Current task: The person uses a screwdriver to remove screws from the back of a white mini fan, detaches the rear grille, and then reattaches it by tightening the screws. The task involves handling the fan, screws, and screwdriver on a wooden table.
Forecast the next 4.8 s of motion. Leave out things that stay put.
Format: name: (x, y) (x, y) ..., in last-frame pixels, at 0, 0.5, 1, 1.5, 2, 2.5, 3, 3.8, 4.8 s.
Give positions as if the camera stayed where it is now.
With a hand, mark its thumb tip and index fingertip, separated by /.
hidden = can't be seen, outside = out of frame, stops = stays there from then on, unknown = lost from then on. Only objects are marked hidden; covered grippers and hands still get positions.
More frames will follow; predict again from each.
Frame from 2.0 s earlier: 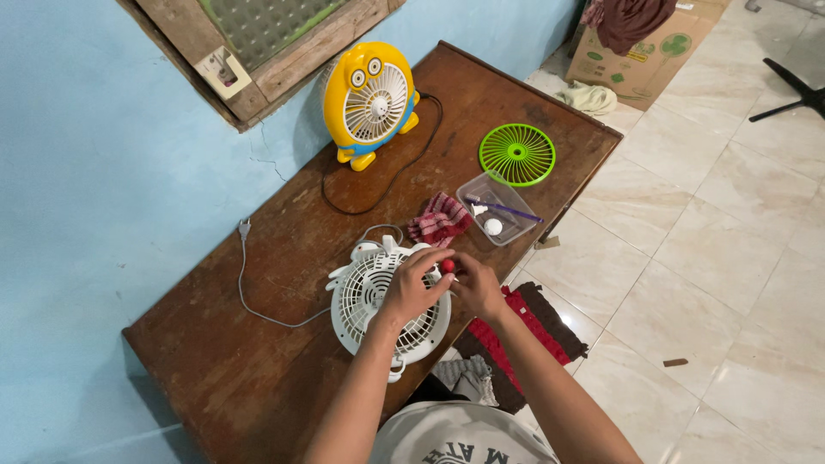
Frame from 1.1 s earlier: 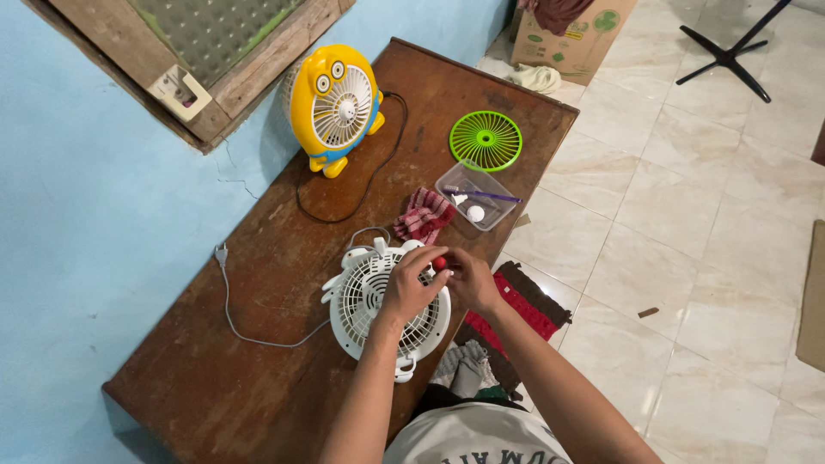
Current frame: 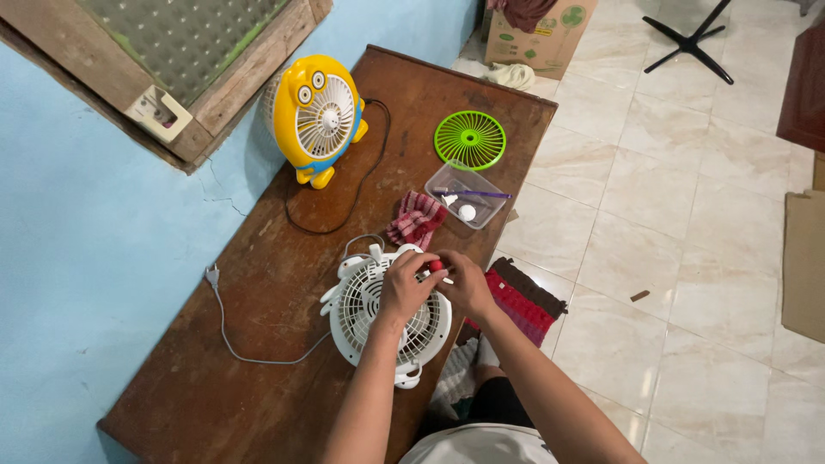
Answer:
red-handled screwdriver: (436, 266) (436, 264) (433, 267) (440, 260) (435, 261) (438, 219) (427, 207) (428, 217) (418, 235)
left hand: (443, 274)/(435, 257) (445, 270)/(432, 258) (448, 274)/(434, 263) (440, 265)/(426, 257) (416, 274)/(409, 256) (422, 270)/(410, 261) (419, 280)/(413, 276) (414, 248)/(410, 235) (428, 232)/(419, 223)
right hand: (435, 281)/(438, 254) (435, 280)/(438, 255) (435, 281)/(436, 255) (435, 277)/(438, 255) (432, 279)/(425, 261) (440, 241)/(429, 222) (426, 223)/(420, 205) (427, 232)/(418, 212) (424, 251)/(415, 237)

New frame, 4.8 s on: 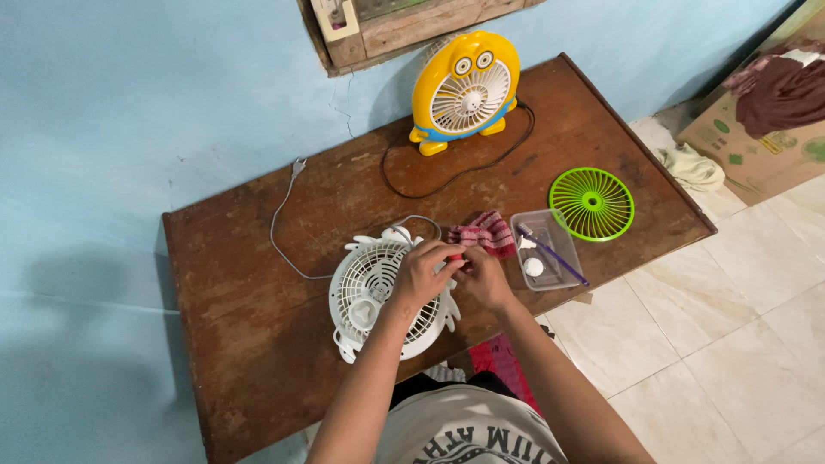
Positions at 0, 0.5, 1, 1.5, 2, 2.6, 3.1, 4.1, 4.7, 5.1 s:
left hand: (463, 262)/(462, 249) (454, 267)/(456, 249) (449, 273)/(457, 255) (453, 273)/(456, 255) (453, 269)/(458, 250) stops

